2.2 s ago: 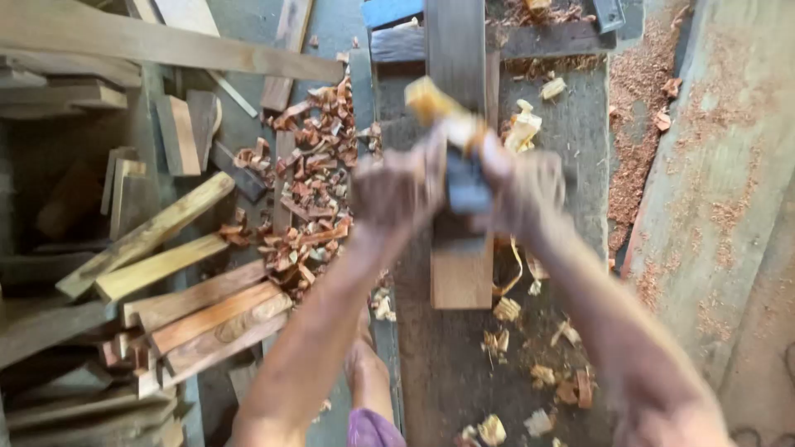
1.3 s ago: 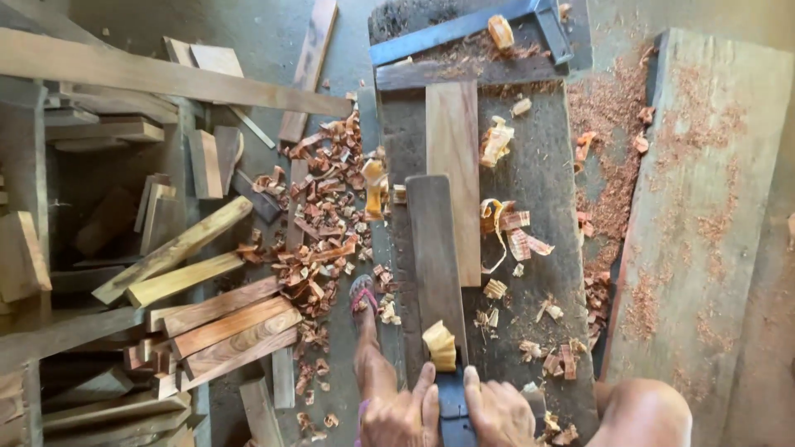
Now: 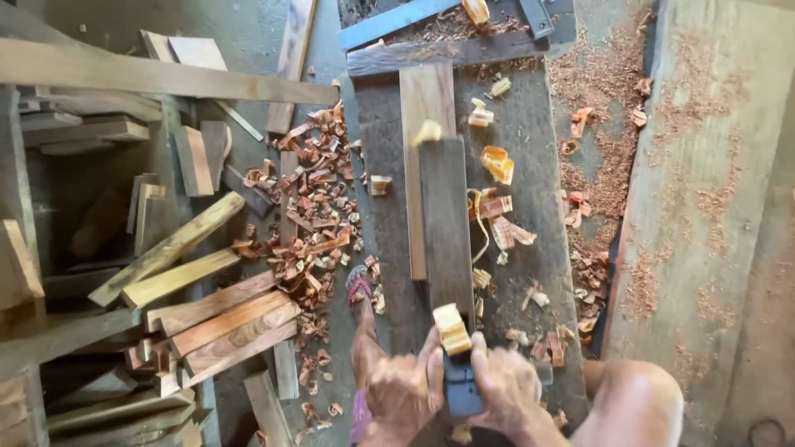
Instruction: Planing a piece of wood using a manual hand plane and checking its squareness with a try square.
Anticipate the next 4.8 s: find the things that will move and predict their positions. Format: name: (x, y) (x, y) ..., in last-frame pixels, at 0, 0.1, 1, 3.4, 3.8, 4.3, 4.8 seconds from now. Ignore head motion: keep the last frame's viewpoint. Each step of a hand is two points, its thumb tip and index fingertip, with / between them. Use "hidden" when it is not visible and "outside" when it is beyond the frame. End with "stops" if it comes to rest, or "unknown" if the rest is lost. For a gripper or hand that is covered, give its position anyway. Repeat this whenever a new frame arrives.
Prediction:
long dark wooden hand plane: (450, 276) (445, 192) (448, 137) (402, 333) (402, 363) (391, 374) (422, 384)
left hand: (438, 355)/(434, 329) (430, 265)/(425, 236) (435, 205)/(431, 183) (447, 366)/(456, 384) (451, 394)/(446, 395) (437, 408)/(444, 423) (467, 430)/(452, 420)
right hand: (458, 413)/(478, 334) (449, 317)/(475, 236) (449, 261)/(475, 184) outside unknown

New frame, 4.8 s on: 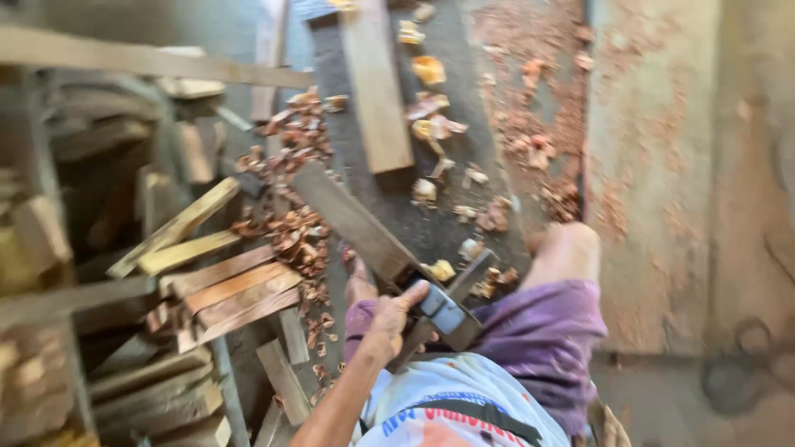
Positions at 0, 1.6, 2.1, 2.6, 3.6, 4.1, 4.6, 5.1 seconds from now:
long dark wooden hand plane: (388, 255) (374, 198) (391, 219) (416, 235) (455, 208) (367, 97) (389, 136) outside
left hand: (427, 280)/(421, 287) (412, 237)/(421, 260) (438, 259)/(409, 255) (445, 280)/(443, 287) (374, 187)/(364, 171) (369, 152)/(362, 143) (387, 194)/(378, 175) (340, 13)/outside
right hand: (573, 430)/(600, 412) outside unknown

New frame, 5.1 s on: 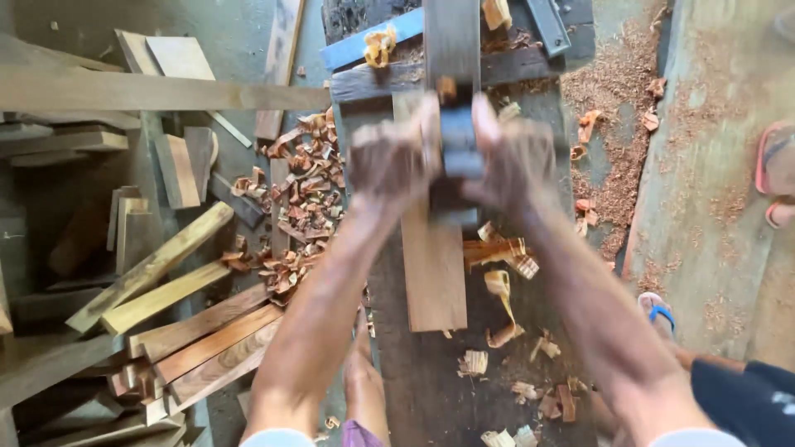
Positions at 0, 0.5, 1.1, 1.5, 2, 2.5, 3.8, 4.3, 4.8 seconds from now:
long dark wooden hand plane: (453, 75) (442, 60) (452, 246) (449, 230) (432, 33) (430, 231) (434, 63) (448, 62) (433, 284)
left hand: (433, 111)/(428, 86) (433, 46)/(429, 14) (453, 346)/(437, 307) (438, 306)/(431, 281) (413, 36)/(401, 26) (423, 312)/(415, 284) (417, 76)/(419, 57) (433, 71)/(424, 35) (423, 365)/(423, 344)
right hand: (458, 170)/(483, 97) (418, 107)/(458, 84) (456, 367)/(485, 301) (467, 348)/(482, 278) (426, 63)/(457, 60) (448, 344)/(461, 278) (449, 88)/(466, 60) (432, 98)/(472, 76) (435, 410)/(465, 334)

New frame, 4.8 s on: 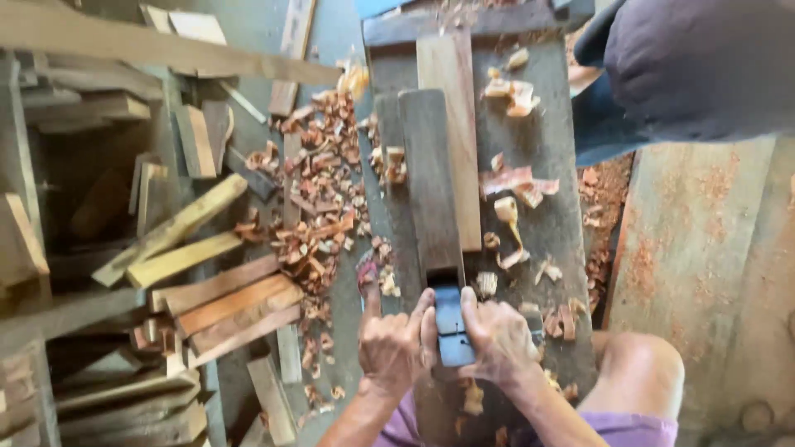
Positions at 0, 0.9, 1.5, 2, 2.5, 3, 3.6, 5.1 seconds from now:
long dark wooden hand plane: (439, 242) (433, 32) (437, 22) (453, 197) outside (459, 128) (492, 281) (492, 281)
left hand: (432, 303)/(431, 286) (417, 35)/(396, 2) (414, 39)/(389, 14) (444, 272)/(430, 240) outside (452, 202)/(449, 190) (409, 304)/(393, 284) (408, 240)/(365, 229)
right hand: (440, 355)/(469, 283) (409, 81)/(452, 65) (417, 53)/(455, 33) (456, 315)/(476, 245) (422, 67)/(442, 32) (459, 252)/(485, 181) (530, 399)/(521, 347) (553, 261)/(548, 278)

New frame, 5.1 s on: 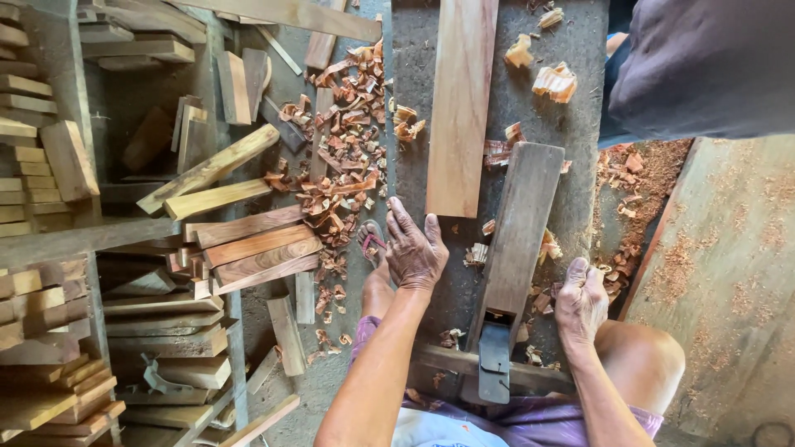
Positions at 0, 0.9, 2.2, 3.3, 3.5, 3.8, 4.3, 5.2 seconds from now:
long dark wooden hand plane: (512, 267) (512, 267) (512, 267) (523, 325) (522, 335) stops
short light wooden board: (461, 106) (461, 106) (461, 106) (483, 172) (498, 261) (583, 375) (565, 336) (418, 234)
left hand: (432, 216)/(389, 199) (431, 216)/(389, 200) (432, 215)/(388, 199) (472, 258)/(431, 201) (450, 332)/(457, 275) (453, 400)/(473, 341) (449, 318)/(444, 258) (320, 234)/(323, 227)
right hand: (581, 258)/(574, 274) (577, 258)/(574, 277) (581, 259)/(577, 276) (472, 404)/(494, 355) (466, 413)/(487, 365) (596, 364)/(586, 344) (655, 344)/(667, 320) (539, 231)/(528, 225)

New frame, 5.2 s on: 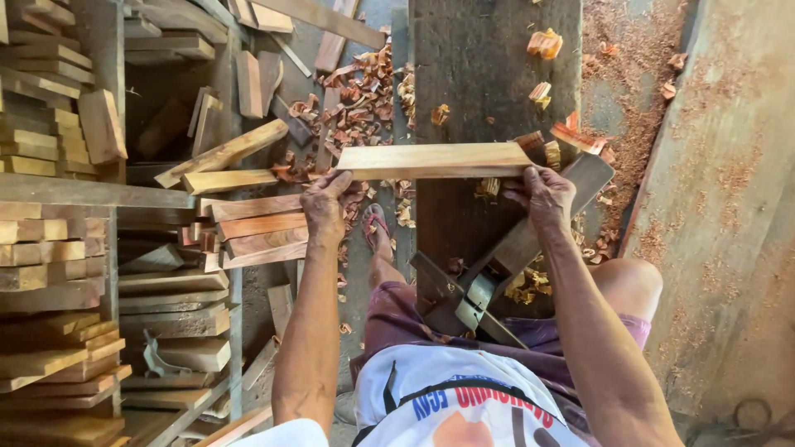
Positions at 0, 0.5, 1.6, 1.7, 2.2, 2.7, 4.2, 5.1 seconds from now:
short light wooden board: (434, 160) (436, 159) (438, 158) (436, 159) (442, 165) (445, 191) (462, 206) (534, 308)
metal try square: hidden hidden hidden hidden hidden hidden outside (664, 236)
left hand: (346, 175)/(349, 171) (349, 166)/(351, 164) (348, 165)/(349, 165) (348, 166)/(349, 165) (354, 178)/(355, 174) (367, 245)/(373, 250) (415, 247)/(414, 227) (499, 358)/(483, 306)
right hand: (531, 166)/(520, 165) (531, 162)/(522, 167) (533, 161)/(524, 168) (533, 161)/(523, 169) (536, 168)/(526, 171) (552, 236)/(543, 232) outside (671, 185)/(660, 188)

